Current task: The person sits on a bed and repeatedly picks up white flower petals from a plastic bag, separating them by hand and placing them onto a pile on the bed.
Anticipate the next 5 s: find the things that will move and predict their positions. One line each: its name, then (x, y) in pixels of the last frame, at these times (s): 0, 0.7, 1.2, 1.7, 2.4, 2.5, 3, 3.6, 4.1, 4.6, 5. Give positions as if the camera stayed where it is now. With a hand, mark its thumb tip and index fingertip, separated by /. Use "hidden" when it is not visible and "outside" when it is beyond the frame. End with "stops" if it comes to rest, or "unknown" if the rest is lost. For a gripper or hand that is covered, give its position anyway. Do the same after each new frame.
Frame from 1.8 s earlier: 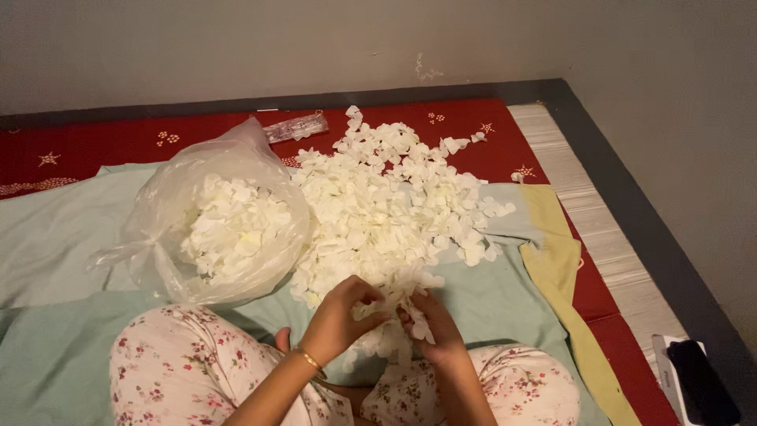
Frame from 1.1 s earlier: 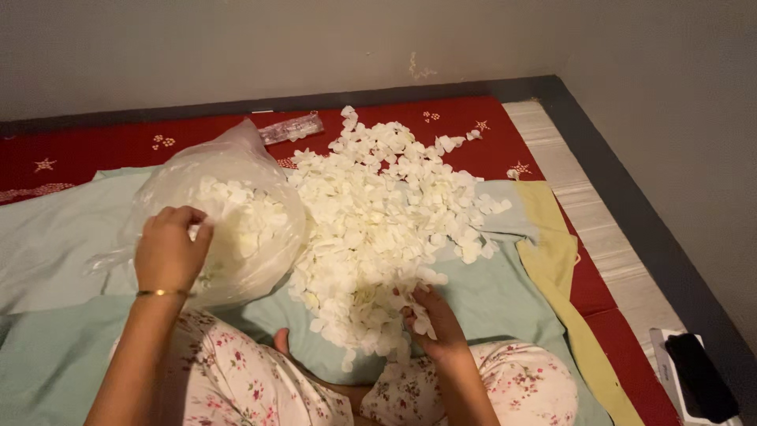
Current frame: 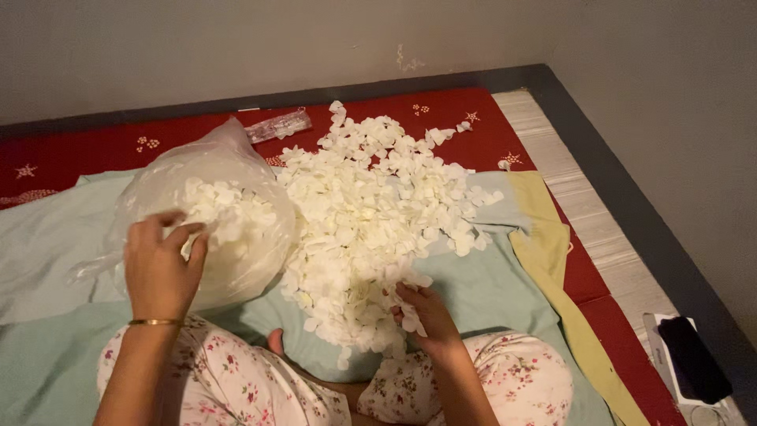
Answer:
handful of white flower petals: (409, 312) (396, 326) (389, 330) (389, 331) (387, 333) (386, 330) (389, 327) (387, 327) (392, 328) (401, 324) (403, 325)
left hand: (213, 243)/(206, 229) (339, 265)/(342, 265) (326, 288)/(317, 269) (250, 234)/(244, 219) (252, 233)/(245, 223) (206, 236)/(191, 214) (365, 314)/(359, 304) (245, 248)/(235, 229) (296, 250)/(295, 250) (381, 310)/(370, 279) (326, 262)/(326, 256)
right hand: (400, 287)/(398, 284) (380, 305)/(379, 302) (373, 312)/(373, 309) (372, 315)/(371, 312) (370, 316)/(367, 315) (369, 310)/(367, 311) (378, 305)/(376, 308) (375, 305)/(374, 309) (384, 305)/(376, 311) (403, 291)/(388, 297) (399, 294)/(395, 301)

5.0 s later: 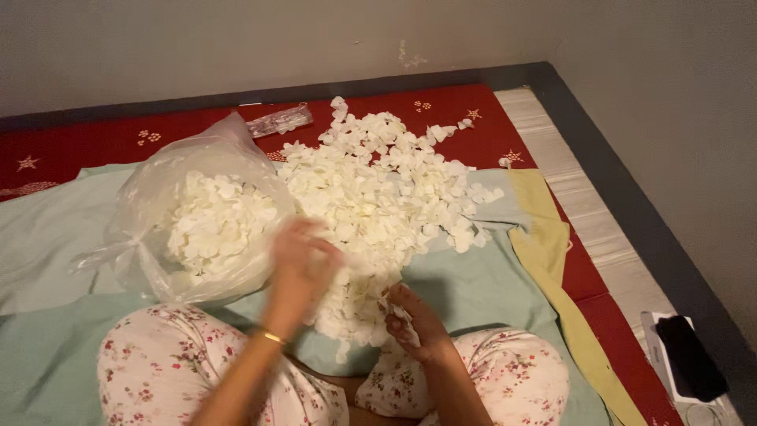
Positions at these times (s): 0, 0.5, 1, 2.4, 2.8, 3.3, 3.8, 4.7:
handful of white flower petals: (402, 319) (398, 317) (395, 316) (399, 307) (392, 313) (393, 315) (386, 302) (384, 302)
left hand: (326, 256)/(327, 250) (351, 303)/(349, 280) (314, 279)/(313, 278) (296, 244)/(286, 230) (368, 298)/(366, 287) (365, 296)/(372, 300) (358, 296)/(356, 294) (360, 307)/(353, 276)
right hand: (399, 289)/(394, 296) (397, 287)/(387, 294) (391, 292)/(382, 298) (410, 273)/(383, 283) (402, 278)/(370, 292) (404, 277)/(373, 283) (406, 277)/(379, 279) (406, 277)/(380, 286)

